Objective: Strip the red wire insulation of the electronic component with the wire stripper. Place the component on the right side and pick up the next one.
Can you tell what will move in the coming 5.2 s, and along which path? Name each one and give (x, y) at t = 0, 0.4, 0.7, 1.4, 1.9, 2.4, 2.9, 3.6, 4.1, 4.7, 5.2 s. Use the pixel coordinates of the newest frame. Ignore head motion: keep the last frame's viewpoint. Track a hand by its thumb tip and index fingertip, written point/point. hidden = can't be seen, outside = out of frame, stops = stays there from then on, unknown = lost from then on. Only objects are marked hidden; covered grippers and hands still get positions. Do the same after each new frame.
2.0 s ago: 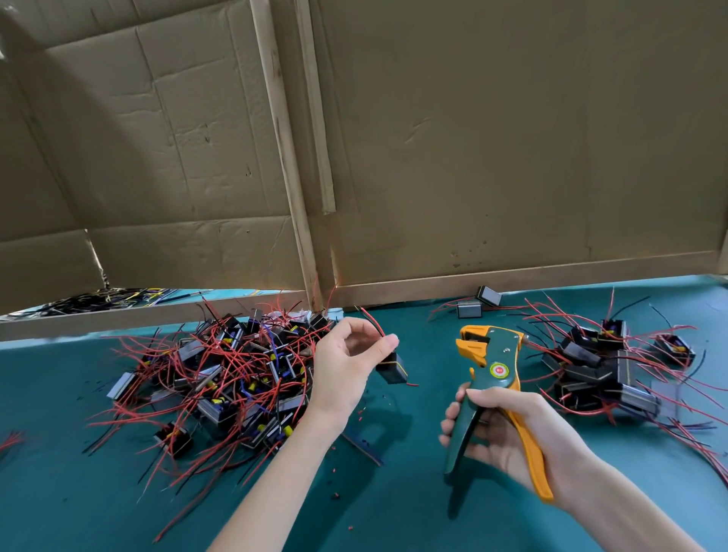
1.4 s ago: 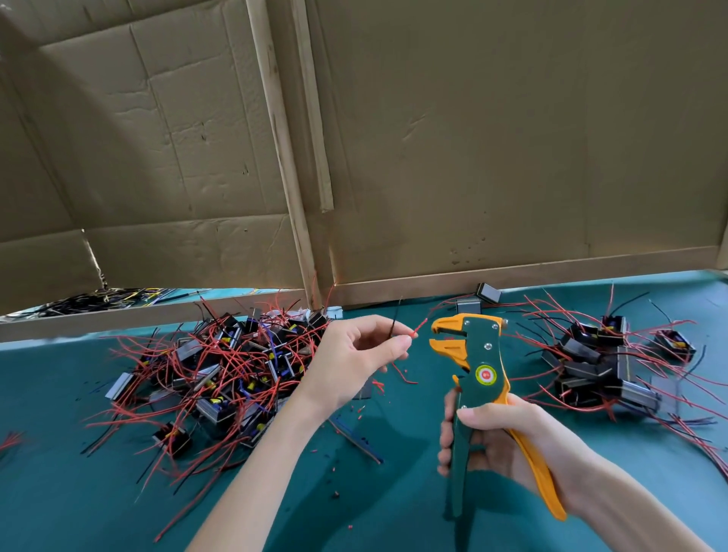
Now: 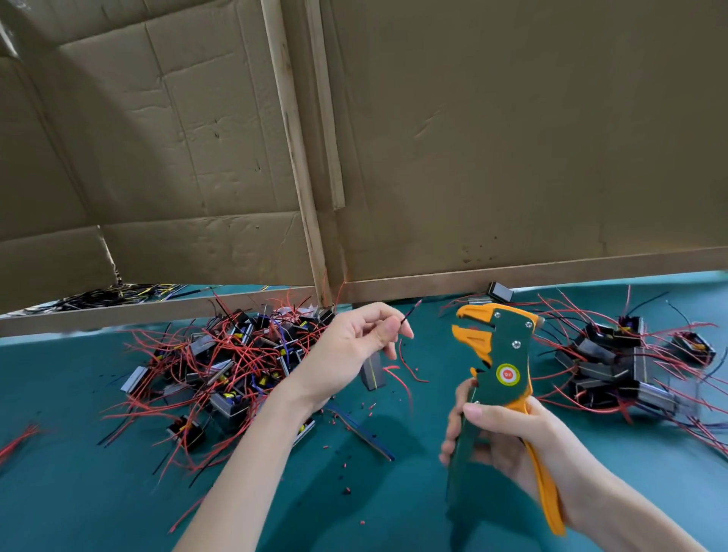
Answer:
green and orange wire stripper: (506, 378) (495, 389) (493, 391) (491, 404) (490, 387) (538, 438) (522, 367) (519, 369) (522, 367) stops
black and grey component with red wires: (372, 371) (370, 372) (369, 377) (355, 382) (359, 382) (694, 399) stops
black and grey component with red wires: hidden hidden hidden hidden hidden hidden hidden hidden (376, 318) (378, 387) (377, 376)
left hand: (401, 319)/(411, 338) (420, 335)/(425, 337) (425, 346)/(430, 342) (408, 356)/(417, 358) (400, 349)/(402, 354) (553, 281)/(555, 284) (461, 343)/(492, 340) (341, 362)/(331, 334) (391, 335)/(385, 306) (381, 378)/(390, 372) (374, 420)/(398, 415)
right hand: (454, 421)/(449, 412) (452, 446)/(446, 430) (450, 447)/(443, 434) (447, 460)/(453, 452) (450, 449)/(440, 430) (482, 413)/(472, 407) (369, 331)/(361, 334) (481, 397)/(469, 394) (482, 393)/(471, 392) (484, 395)/(472, 392) (488, 392)/(475, 388)

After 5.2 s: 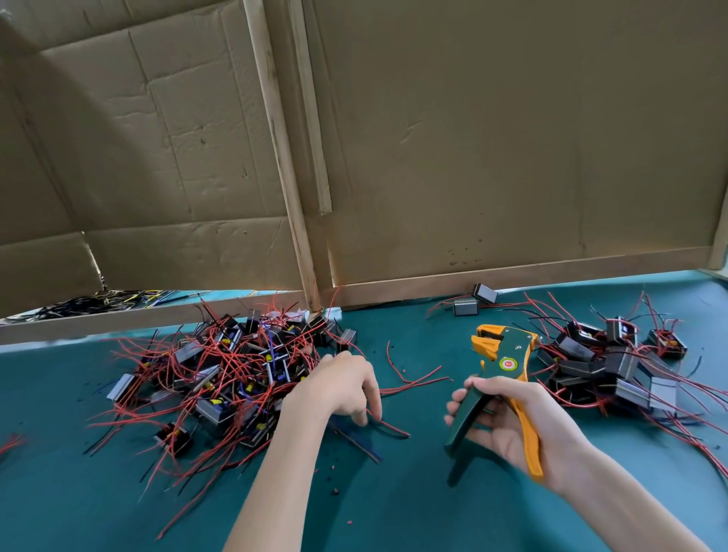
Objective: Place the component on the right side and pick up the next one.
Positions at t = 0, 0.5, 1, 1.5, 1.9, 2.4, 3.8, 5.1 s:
green and orange wire stripper: (506, 368) (507, 366) (502, 367) (505, 360) (488, 369) (486, 379) (502, 362) (490, 380)
black and grey component with red wires: (365, 378) (363, 366) (361, 352) (363, 357) (365, 361) (374, 371) (381, 364) (367, 369)
left hand: (362, 422)/(385, 416) (374, 416)/(379, 406) (362, 321)/(362, 321) (355, 315)/(359, 322) (403, 320)/(403, 322) (420, 330)/(420, 333) (402, 310)/(405, 323) (425, 328)/(427, 336)
right hand: (471, 391)/(459, 388) (472, 390)/(459, 388) (465, 394)/(453, 391) (467, 389)/(456, 393) (451, 414)/(439, 405) (449, 429)/(438, 416) (454, 404)/(449, 394) (447, 425)/(442, 416)

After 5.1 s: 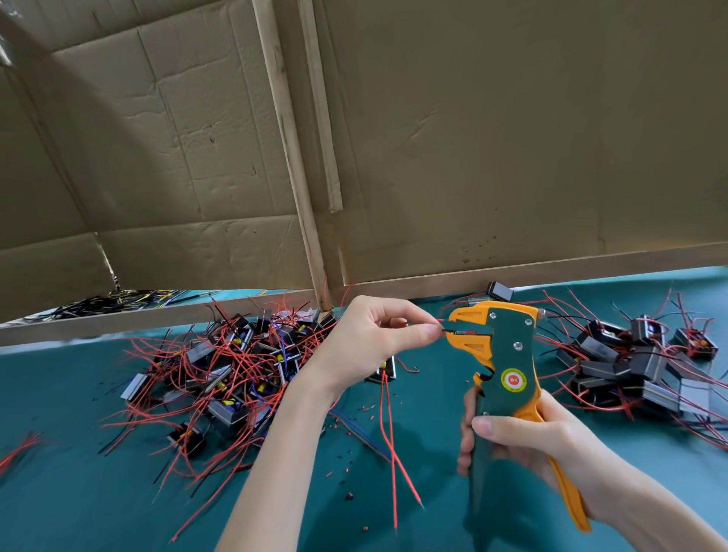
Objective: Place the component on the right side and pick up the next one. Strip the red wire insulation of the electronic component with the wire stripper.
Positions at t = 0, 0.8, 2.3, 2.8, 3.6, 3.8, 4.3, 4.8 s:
green and orange wire stripper: (512, 382) (511, 380) (518, 365) (521, 365) (525, 366) (528, 367) stops
black and grey component with red wires: hidden hidden hidden hidden hidden hidden (407, 359) (392, 376)
left hand: (442, 328)/(444, 336) (444, 319)/(448, 329) (423, 319)/(431, 328) (571, 214)/(556, 213) (355, 348)/(351, 321) (367, 346)/(355, 332) (382, 363)/(407, 330) (392, 365)/(390, 347)
right hand: (467, 429)/(460, 419) (467, 427)/(463, 415) (475, 409)/(465, 398) unknown

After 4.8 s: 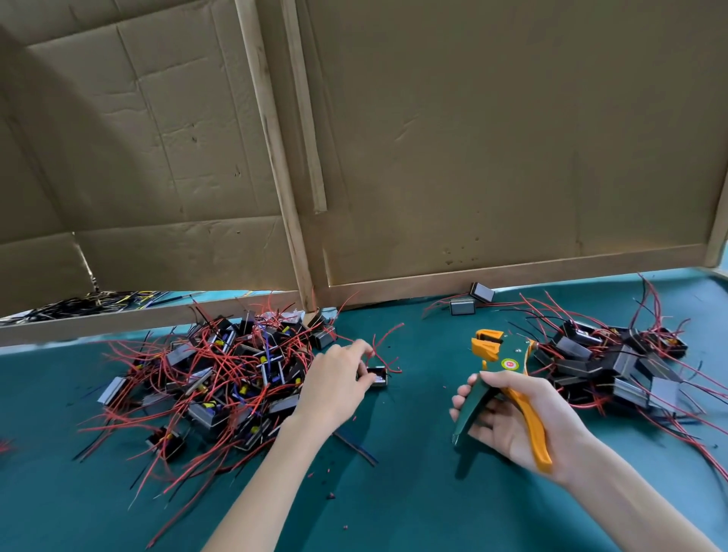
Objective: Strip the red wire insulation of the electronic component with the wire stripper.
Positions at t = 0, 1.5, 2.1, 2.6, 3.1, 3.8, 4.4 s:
green and orange wire stripper: (508, 366) (491, 369) (481, 378) (481, 380) (486, 383) (493, 368) (481, 383)
black and grey component with red wires: (375, 377) (378, 346) (377, 337) (383, 340) (382, 339) (384, 343) (378, 351)
left hand: (375, 366)/(373, 348) (394, 346)/(400, 329) (406, 324)/(418, 311) (416, 336)/(425, 335) (416, 335)/(422, 340) (405, 323)/(410, 322) (414, 337)/(416, 344)
right hand: (475, 381)/(465, 384) (459, 400)/(448, 400) (447, 421)/(433, 413) (447, 429)/(436, 420) (439, 423)/(451, 438) (455, 421)/(442, 405) (444, 440)/(435, 427)

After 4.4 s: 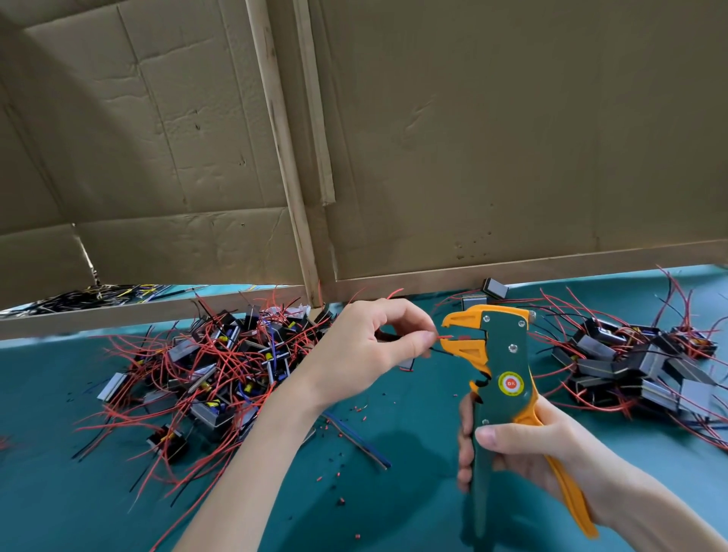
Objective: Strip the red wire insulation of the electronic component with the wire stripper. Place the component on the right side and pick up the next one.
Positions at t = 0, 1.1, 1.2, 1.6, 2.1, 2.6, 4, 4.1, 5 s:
green and orange wire stripper: (508, 386) (507, 372) (521, 366) (539, 360) (532, 362) (533, 362) (515, 368) stops
black and grey component with red wires: (398, 351) (382, 354) (397, 361) (440, 335) (485, 308) (485, 308) (485, 308) (485, 308) hidden
black and grey component with red wires: hidden hidden hidden hidden hidden (360, 305) (456, 406) (458, 407) (412, 374)
left hand: (432, 335)/(436, 343) (402, 349)/(409, 339) (398, 378)/(412, 345) (492, 334)/(488, 282) (328, 336)/(339, 328) (362, 274)/(358, 283) (449, 384)/(444, 383) (452, 384)/(448, 379) (430, 339)/(430, 339)
right hand: (469, 448)/(457, 432) (462, 428)/(453, 416) (474, 412)/(467, 401) (497, 383)/(493, 383) (490, 387)/(485, 390) (492, 386)/(485, 388) (477, 413)/(468, 407) (477, 405)/(468, 404) (481, 396)/(470, 399)

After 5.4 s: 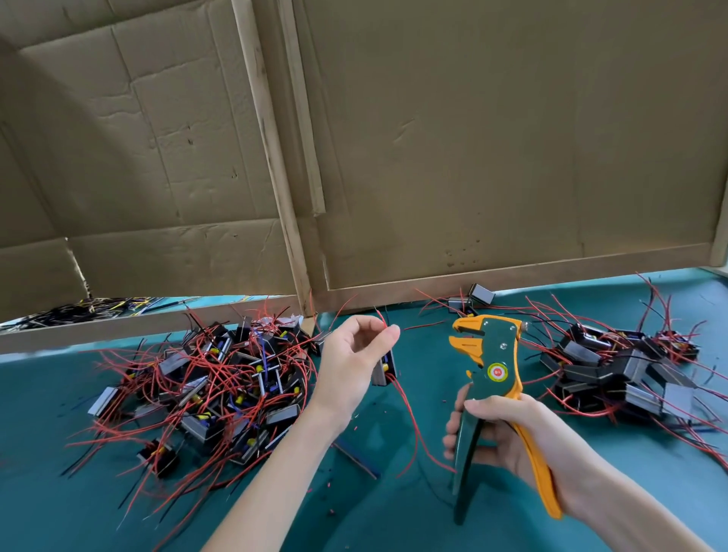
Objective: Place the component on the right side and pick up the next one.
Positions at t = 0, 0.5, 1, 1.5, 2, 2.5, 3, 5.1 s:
green and orange wire stripper: (496, 374) (490, 386) (489, 397) (492, 400) (491, 393) (495, 384) (491, 389) (501, 373)
black and grey component with red wires: (383, 369) (364, 356) (368, 375) (366, 382) (363, 377) (361, 367) hidden hidden
left hand: (397, 329)/(390, 330) (393, 318)/(401, 315) (416, 345)/(416, 353) (419, 352)/(416, 363) (410, 342)/(403, 349) (394, 328)/(416, 309) (411, 341)/(420, 344) (412, 347)/(427, 347)
right hand: (462, 419)/(452, 414) (456, 443)/(441, 429) (451, 447)/(440, 440) (449, 450)/(451, 445) (440, 453)/(455, 450) (453, 442)/(443, 426) (457, 446)/(443, 437) (471, 395)/(458, 400)

